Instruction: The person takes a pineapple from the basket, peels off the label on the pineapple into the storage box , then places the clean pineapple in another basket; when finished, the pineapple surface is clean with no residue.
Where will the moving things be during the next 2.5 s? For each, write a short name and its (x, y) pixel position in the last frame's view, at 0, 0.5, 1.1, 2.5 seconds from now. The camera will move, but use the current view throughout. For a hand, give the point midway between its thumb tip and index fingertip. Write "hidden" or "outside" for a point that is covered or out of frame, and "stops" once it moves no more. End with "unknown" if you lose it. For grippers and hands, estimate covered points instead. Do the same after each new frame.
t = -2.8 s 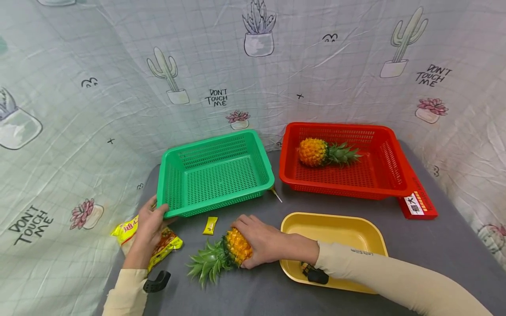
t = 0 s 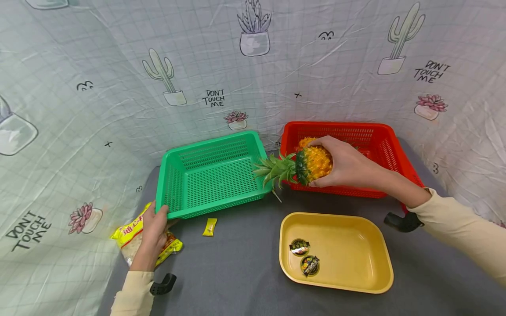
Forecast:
small pineapple with green crown: (302, 167) (317, 156) (332, 159) (330, 170)
right hand: (308, 165) (324, 157) (338, 160) (336, 168)

